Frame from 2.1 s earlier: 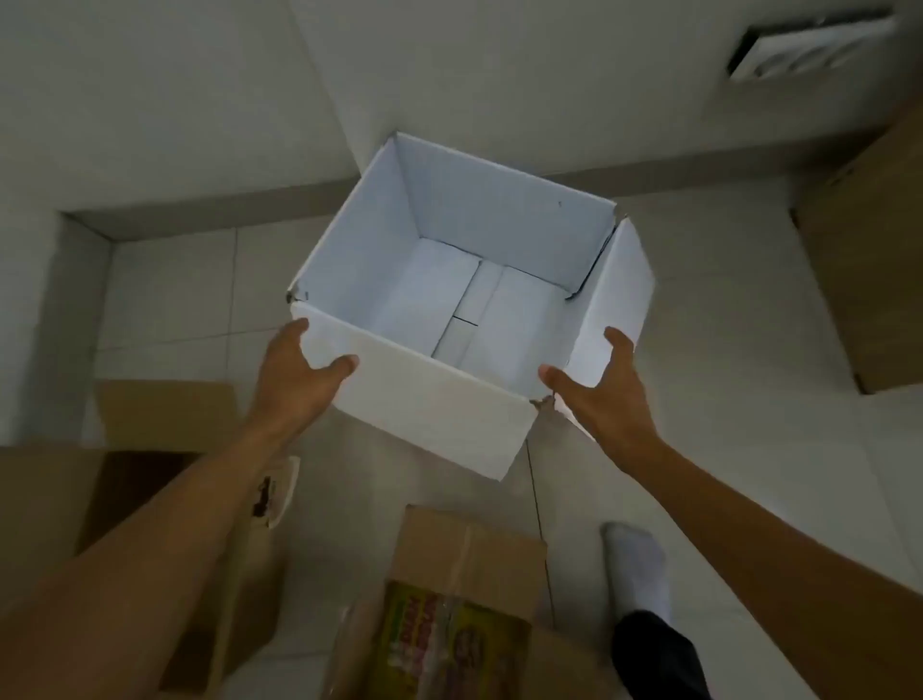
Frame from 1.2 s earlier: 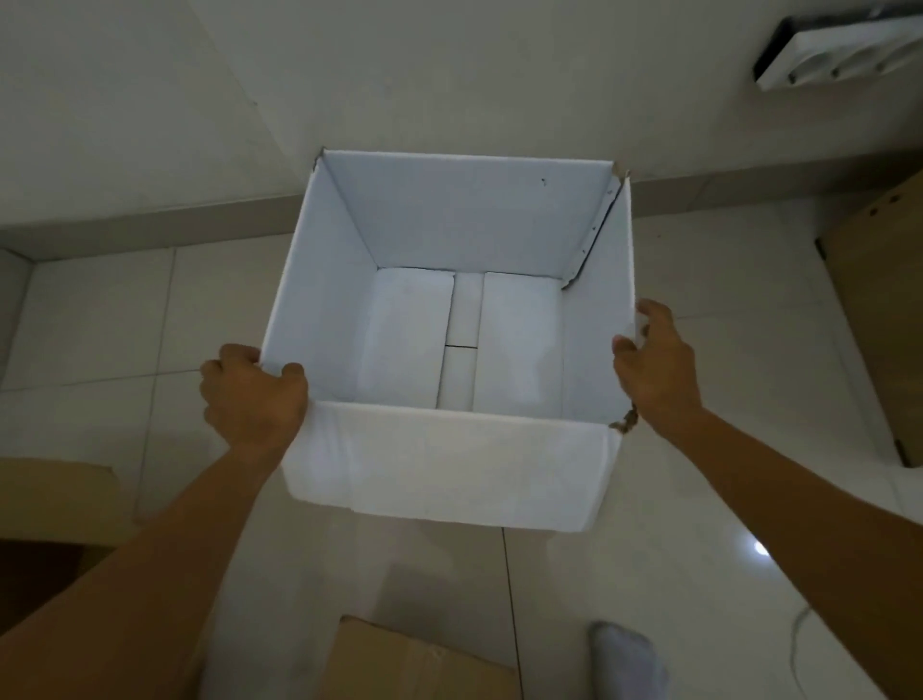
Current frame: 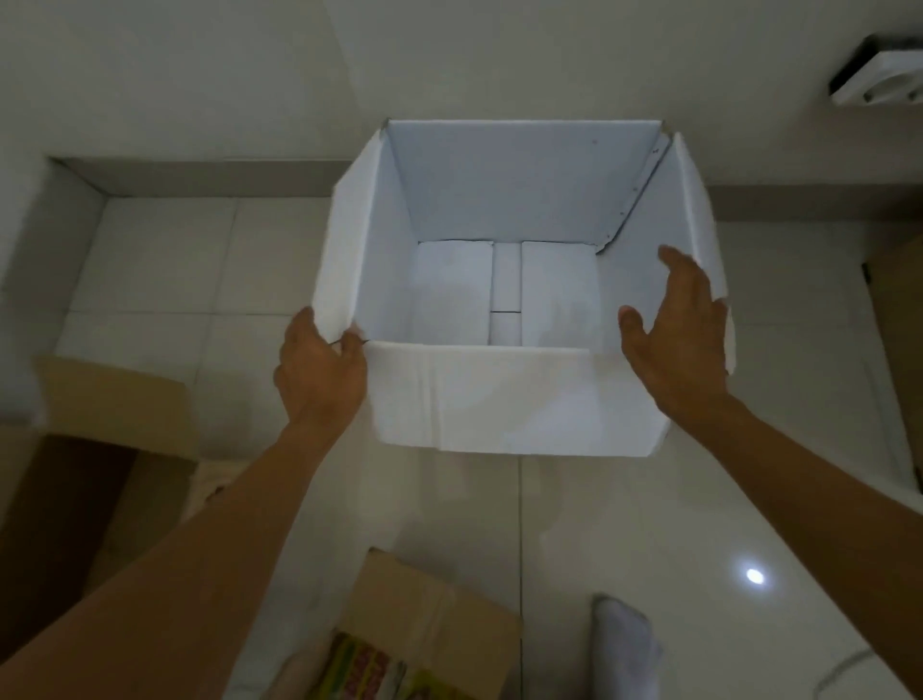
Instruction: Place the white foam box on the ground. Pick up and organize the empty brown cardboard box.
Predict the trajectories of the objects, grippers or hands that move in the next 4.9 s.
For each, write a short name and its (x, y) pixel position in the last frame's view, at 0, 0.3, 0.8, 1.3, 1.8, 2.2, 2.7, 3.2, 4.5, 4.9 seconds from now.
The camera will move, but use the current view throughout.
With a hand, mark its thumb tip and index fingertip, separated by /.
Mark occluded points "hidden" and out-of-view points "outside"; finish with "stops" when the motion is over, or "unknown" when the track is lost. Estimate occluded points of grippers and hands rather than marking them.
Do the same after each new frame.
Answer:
plain empty brown cardboard box: (94, 505) (94, 505) (94, 505) (166, 516) (167, 535) (148, 542) (139, 555) (127, 559) (85, 585) (85, 585)
small taped cardboard box with yellow printed interior: (404, 642) (404, 642) (404, 642) (404, 642) (404, 642) (404, 642) (404, 642) (404, 642) (404, 642) (418, 657)
left hand: (350, 328)/(305, 312) (201, 450)/(169, 428) outside outside outside outside outside outside outside outside
right hand: (628, 308)/(665, 250) (400, 425)/(426, 381) (101, 606)/(169, 542) (162, 615)/(185, 578) (182, 653)/(248, 599) (205, 538)/(208, 466) (200, 607)/(231, 585) (197, 642)/(228, 624) outside/(420, 658) (471, 671)/(488, 596)

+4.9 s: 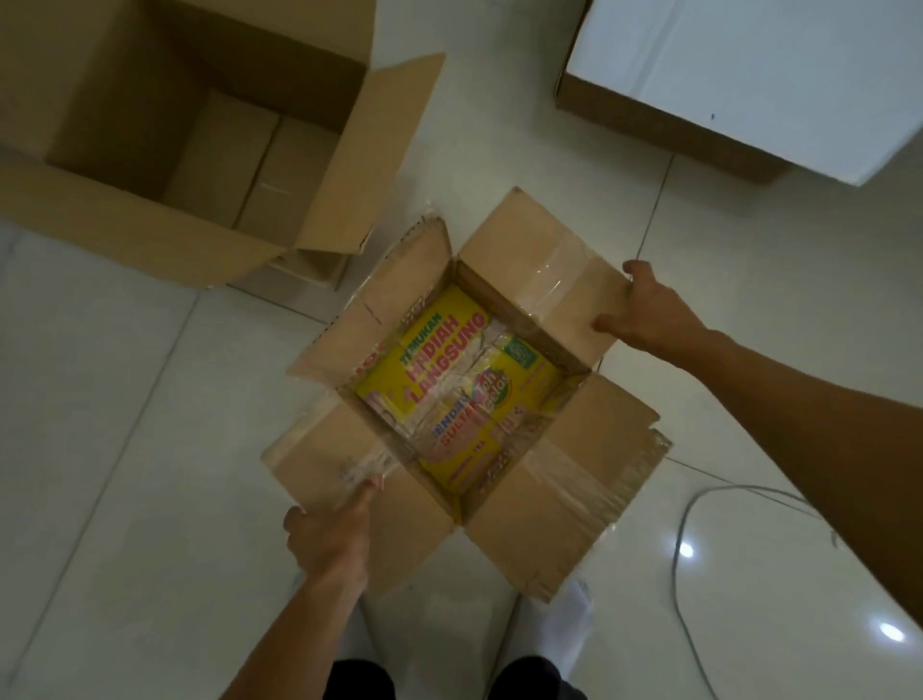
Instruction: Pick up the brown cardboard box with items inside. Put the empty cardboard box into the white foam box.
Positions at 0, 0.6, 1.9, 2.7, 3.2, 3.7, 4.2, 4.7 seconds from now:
plain empty brown cardboard box: (209, 130) (209, 130) (209, 130) (209, 130) (209, 130) (216, 116) (171, 87) outside
small taped cardboard box with yellow printed interior: (464, 390) (493, 394) (522, 386) (532, 382) stops
left hand: (376, 472)/(319, 506) (361, 437)/(350, 423) (409, 316)/(413, 284) (180, 233)/(181, 193) outside outside outside unknown
right hand: (591, 322)/(624, 270) (665, 359)/(660, 358) (661, 492)/(669, 483) (437, 357)/(484, 334) (320, 200)/(401, 173) (312, 137)/(344, 152) (286, 81)/(284, 102) outside

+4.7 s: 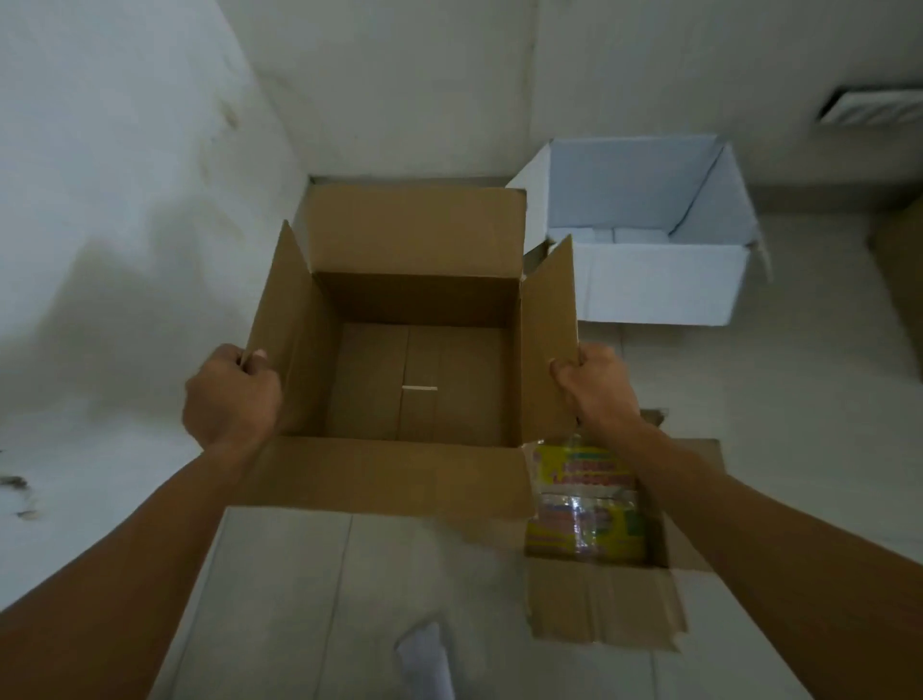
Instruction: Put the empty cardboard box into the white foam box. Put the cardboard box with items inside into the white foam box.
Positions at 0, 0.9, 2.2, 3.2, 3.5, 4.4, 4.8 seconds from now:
plain empty brown cardboard box: (411, 358) (695, 177) (648, 166) (626, 221) (630, 215) hidden hidden
left hand: (251, 350)/(254, 373) (565, 131)/(567, 167) (579, 125)/(580, 141) (592, 241)/(565, 252) (594, 242)/(570, 240) (560, 579)/(514, 573) (597, 610)/(579, 643)
right hand: (554, 359)/(553, 377) outside (783, 131)/(782, 143) (736, 226)/(740, 222) (729, 232)/(727, 224) (631, 438)/(622, 403) (630, 411)/(624, 403)

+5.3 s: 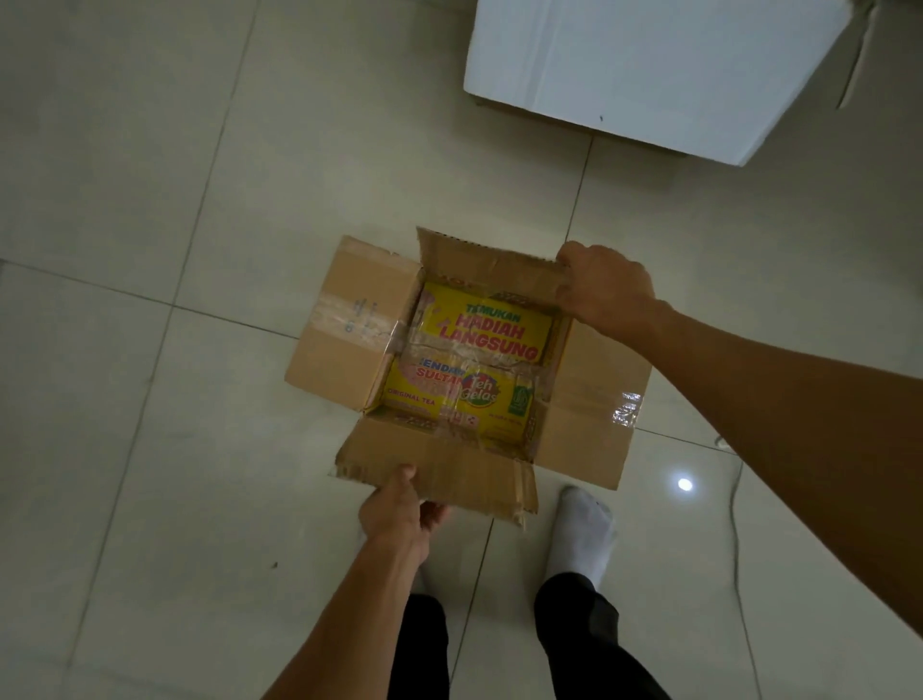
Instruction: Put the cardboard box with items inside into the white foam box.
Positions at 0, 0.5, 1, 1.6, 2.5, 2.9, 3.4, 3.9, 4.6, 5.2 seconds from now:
small taped cardboard box with yellow printed interior: (472, 368) (469, 369) (466, 369) (545, 223) outside outside outside outside (608, 11) (602, 30)
left hand: (419, 467)/(420, 483) (357, 429)/(293, 415) (343, 348)/(310, 336) (385, 76)/(318, 106) outside outside outside outside outside outside
right hand: (561, 287)/(562, 261) (609, 379)/(639, 328) (617, 390)/(639, 379) outside/(905, 120) outside outside outside outside outside outside

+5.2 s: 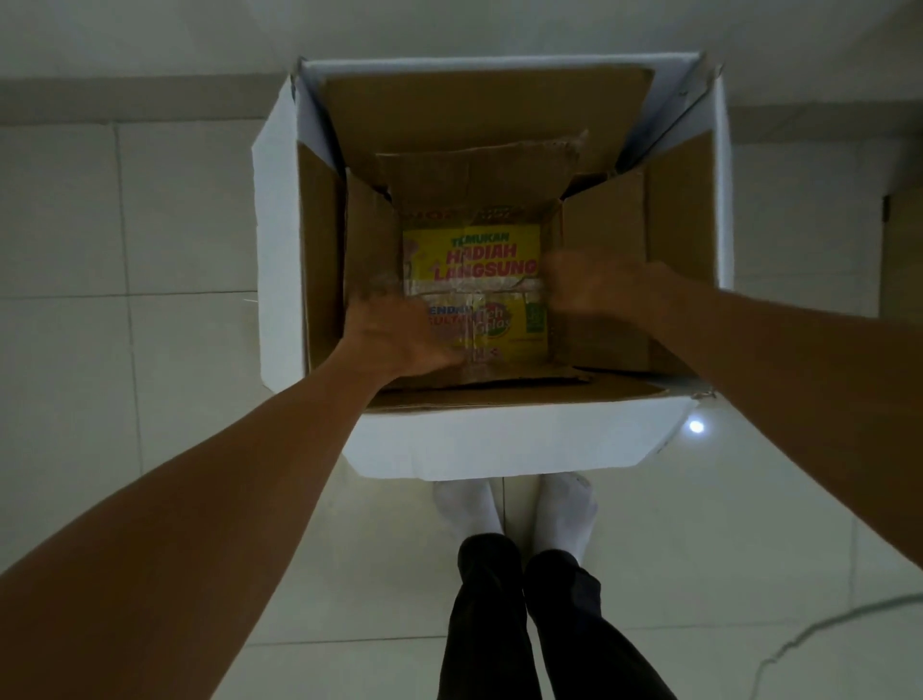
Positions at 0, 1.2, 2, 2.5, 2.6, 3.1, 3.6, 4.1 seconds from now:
large white box: (498, 267) (506, 276) (593, 346) (772, 380) (802, 378) (922, 372) outside outside
plain empty brown cardboard box: (502, 242) (508, 248) (598, 317) (784, 351) (813, 349) outside outside outside
small taped cardboard box with yellow printed interior: (479, 274) (499, 282) (591, 349) (769, 379) (797, 377) (910, 370) outside outside
left hand: (477, 356)/(422, 315) (336, 332)/(258, 308) (436, 397)/(421, 393) (620, 430)/(597, 424) (651, 431)/(628, 425) (767, 411)/(738, 409) (784, 418)/(746, 409) outside/(886, 436)
right hand: (540, 293)/(551, 298) (677, 280)/(753, 221) (757, 375)/(768, 375) outside outside outside outside outside

